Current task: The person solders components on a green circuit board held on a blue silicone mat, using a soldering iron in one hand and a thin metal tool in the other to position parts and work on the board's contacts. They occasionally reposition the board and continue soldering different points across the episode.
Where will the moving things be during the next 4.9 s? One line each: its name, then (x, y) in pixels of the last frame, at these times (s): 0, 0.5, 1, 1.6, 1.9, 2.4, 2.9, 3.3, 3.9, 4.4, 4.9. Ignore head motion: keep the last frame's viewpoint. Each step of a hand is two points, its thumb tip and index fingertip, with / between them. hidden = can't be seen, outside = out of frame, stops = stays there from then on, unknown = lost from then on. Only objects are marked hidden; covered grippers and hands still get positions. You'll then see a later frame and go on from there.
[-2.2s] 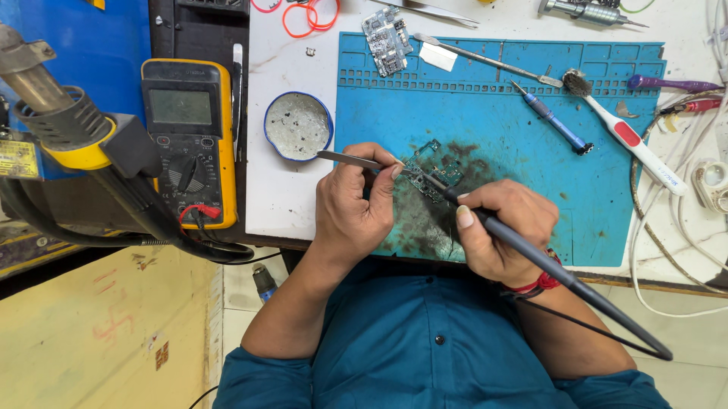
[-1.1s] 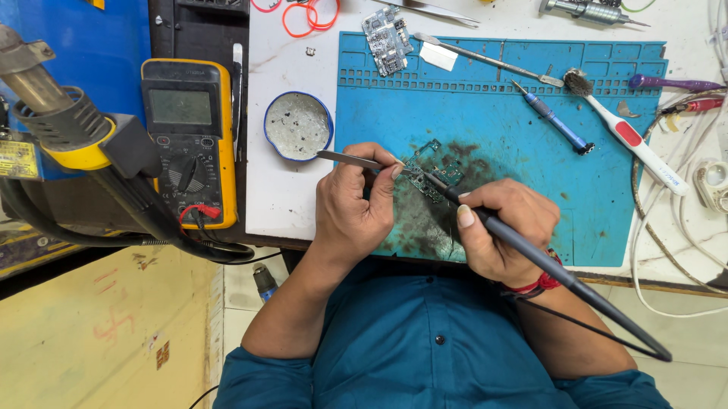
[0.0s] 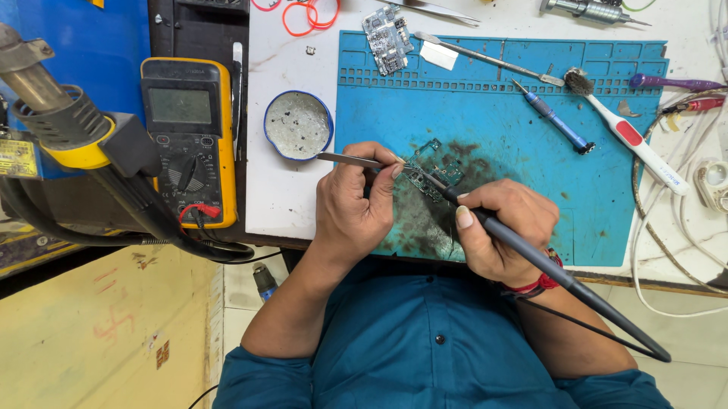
black soldering iron: (516, 242) (519, 242) (517, 242) (517, 242) (516, 241) (517, 240) (525, 246) (532, 238) (527, 237) stops
right hand: (461, 205)/(471, 201) (464, 205)/(473, 201) (462, 204)/(471, 200) (463, 204)/(472, 200) (461, 204)/(471, 200) (462, 203)/(471, 199) (472, 205)/(481, 201) (471, 192)/(479, 198) (466, 193)/(475, 197) stops

